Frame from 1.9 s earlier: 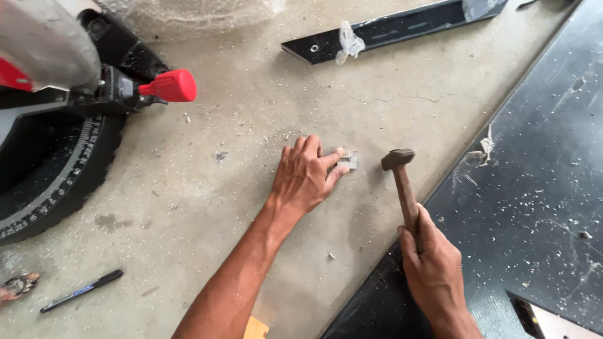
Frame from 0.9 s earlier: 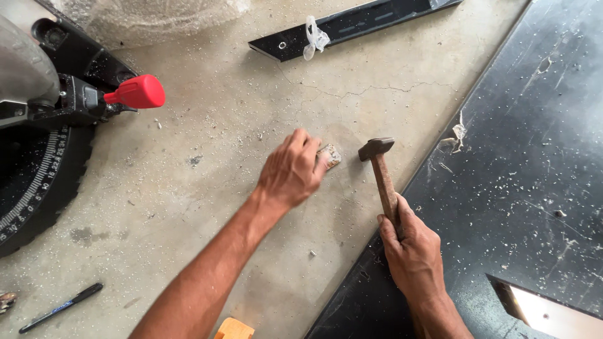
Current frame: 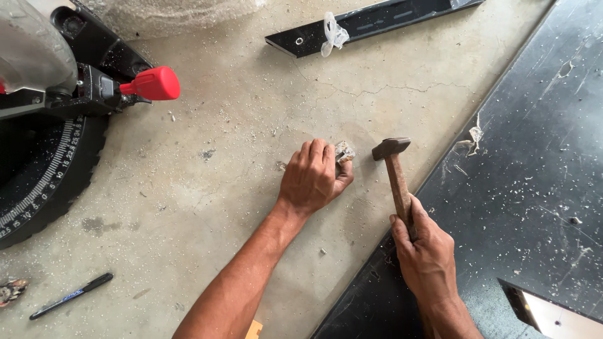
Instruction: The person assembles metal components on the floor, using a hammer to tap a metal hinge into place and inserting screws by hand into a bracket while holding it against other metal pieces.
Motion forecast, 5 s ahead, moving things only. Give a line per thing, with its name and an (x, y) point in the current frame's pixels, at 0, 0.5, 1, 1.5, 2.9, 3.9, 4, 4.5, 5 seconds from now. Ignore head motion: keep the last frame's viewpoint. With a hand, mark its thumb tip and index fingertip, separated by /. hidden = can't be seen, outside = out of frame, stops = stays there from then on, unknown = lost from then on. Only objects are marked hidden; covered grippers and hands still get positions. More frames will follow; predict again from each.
wooden-handled hammer: (399, 186) (397, 185) (397, 184) (371, 177) (401, 156) (442, 214) stops
rusty slotted metal plates: (344, 153) (342, 153) (342, 150) (340, 152) (339, 151) (363, 161) (347, 152) outside outside
left hand: (345, 160)/(327, 156) (342, 161)/(324, 150) (344, 160)/(328, 154) (346, 164)/(332, 156) (346, 161)/(327, 149) (365, 164)/(360, 149) (357, 162)/(351, 149) outside outside
right hand: (394, 218)/(404, 192) (394, 217)/(403, 190) (392, 217)/(403, 190) (371, 209)/(386, 174) (399, 185)/(414, 157) outside outside outside outside

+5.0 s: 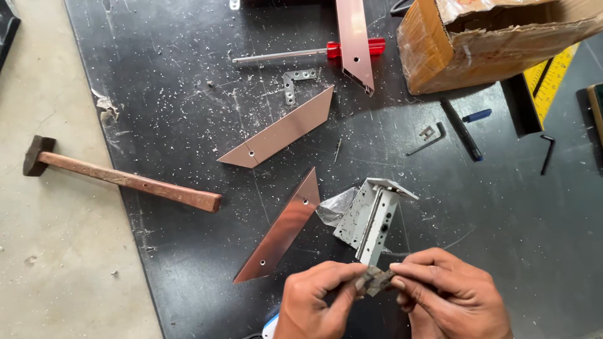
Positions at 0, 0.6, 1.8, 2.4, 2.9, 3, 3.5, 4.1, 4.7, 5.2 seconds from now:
rusty slotted metal plates: (376, 280) (390, 314) (369, 305) (378, 325) (377, 327) (380, 329) (382, 331) (374, 319) (373, 315) (437, 231)
small slotted metal shim: (427, 133) (427, 133) (454, 152) (390, 303) hidden hidden hidden hidden hidden hidden
left hand: (354, 284)/(364, 270) (383, 317)/(388, 307) (349, 301)/(365, 278) (358, 313)/(370, 306) outside/(370, 330) outside/(374, 337) (365, 336)/(364, 302) (365, 323)/(360, 300) (365, 320)/(362, 305) (384, 280)/(361, 248)
right hand: (403, 284)/(395, 267) (402, 303)/(393, 297) (463, 150)/(463, 147) (408, 314)/(403, 299) outside outside outside/(406, 335) outside/(402, 331) (393, 336)/(397, 328) (454, 242)/(471, 240)

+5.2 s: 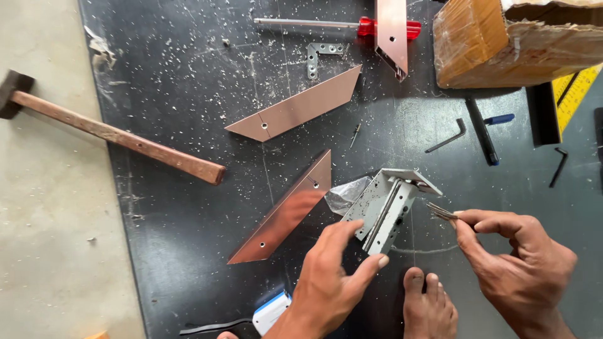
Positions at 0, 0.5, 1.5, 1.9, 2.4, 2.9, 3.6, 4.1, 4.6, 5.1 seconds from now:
rusty slotted metal plates: (442, 212) (438, 200) (440, 199) (445, 205) (439, 200) (428, 192) (424, 185) (426, 178) (435, 189) (430, 187)
grey metal bracket jig: (385, 207) (383, 195) (381, 193) (381, 196) (378, 194) (380, 194) (377, 187) (379, 182) (378, 180) (371, 168)
left hand: (381, 259)/(358, 224) (398, 234)/(385, 194) (403, 240)/(384, 198) (404, 244)/(384, 200) (405, 244)/(385, 200) (401, 245)/(384, 202) (403, 234)/(394, 196) (408, 226)/(394, 192) (403, 218)/(390, 191) (415, 191)/(403, 172)
right hand: (459, 225)/(479, 224) (449, 229)/(453, 227) (446, 215)/(455, 218) (451, 218)/(463, 230) (453, 218)/(464, 210) (436, 209)/(431, 203) (432, 196)/(440, 189) (431, 193)/(436, 182) (447, 203)/(452, 191) (438, 201)/(441, 181)

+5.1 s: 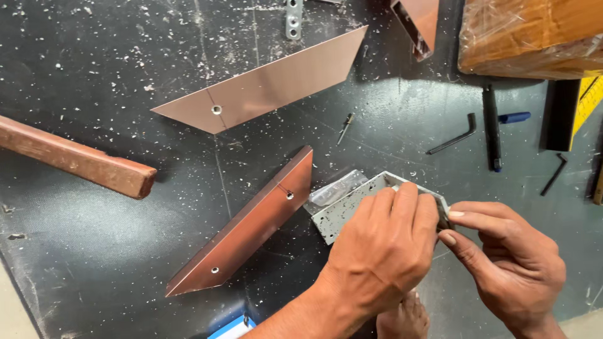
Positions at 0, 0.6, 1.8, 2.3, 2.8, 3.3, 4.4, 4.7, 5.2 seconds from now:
rusty slotted metal plates: (443, 217) (438, 222) (366, 310) (418, 290) (494, 223) (465, 203) (455, 207) (453, 205) (454, 202)
grey metal bracket jig: (379, 193) (384, 196) (399, 236) (399, 236) (386, 206) (383, 206) (392, 210) (391, 206) (388, 205)
left hand: (430, 233)/(421, 207) (432, 234)/(431, 205) (372, 325)/(354, 286) (438, 328)/(397, 299) (419, 225)/(420, 208) (424, 226)/(421, 217) (406, 242)/(399, 218) (415, 240)/(399, 223) (420, 238)/(402, 216)
right hand: (449, 235)/(459, 214) (446, 240)/(447, 216) (457, 245)/(477, 228) (438, 303)/(438, 269) (490, 236)/(493, 226) (442, 222)/(461, 201) (429, 228)/(448, 211) stops

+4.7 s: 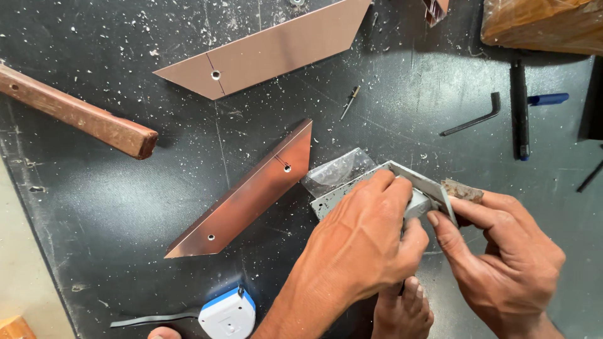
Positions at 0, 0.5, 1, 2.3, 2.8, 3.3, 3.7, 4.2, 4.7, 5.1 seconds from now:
rusty slotted metal plates: (462, 191) (465, 190) (473, 186) (457, 177) (461, 177) (475, 175) (506, 204) (493, 231) (503, 226) (468, 202)
left hand: (414, 224)/(400, 207) (419, 223)/(404, 200) (423, 226)/(424, 192) (423, 202)/(415, 203) (428, 199)/(414, 203) stops
right hand: (435, 215)/(453, 197) (435, 220)/(458, 197) (444, 218)/(464, 192) (457, 210)/(456, 182) (453, 214)/(460, 184) (470, 208)/(469, 188) (512, 219)/(527, 190) (491, 238)/(518, 221) (510, 222)/(523, 207) (488, 195)/(481, 182)

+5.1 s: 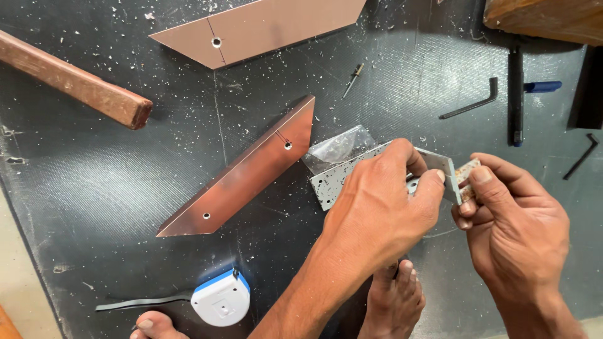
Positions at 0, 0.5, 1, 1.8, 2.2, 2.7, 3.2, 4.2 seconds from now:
rusty slotted metal plates: (466, 181) (471, 177) (477, 178) (477, 184) (476, 186) (478, 192) (487, 193) (491, 216)
right hand: (487, 173)/(480, 161) (487, 190)/(485, 158) (486, 198)/(493, 158) (488, 199)/(491, 162) (485, 203)/(492, 164) (485, 203)/(501, 171) (491, 198)/(523, 175) (512, 219)/(526, 208)

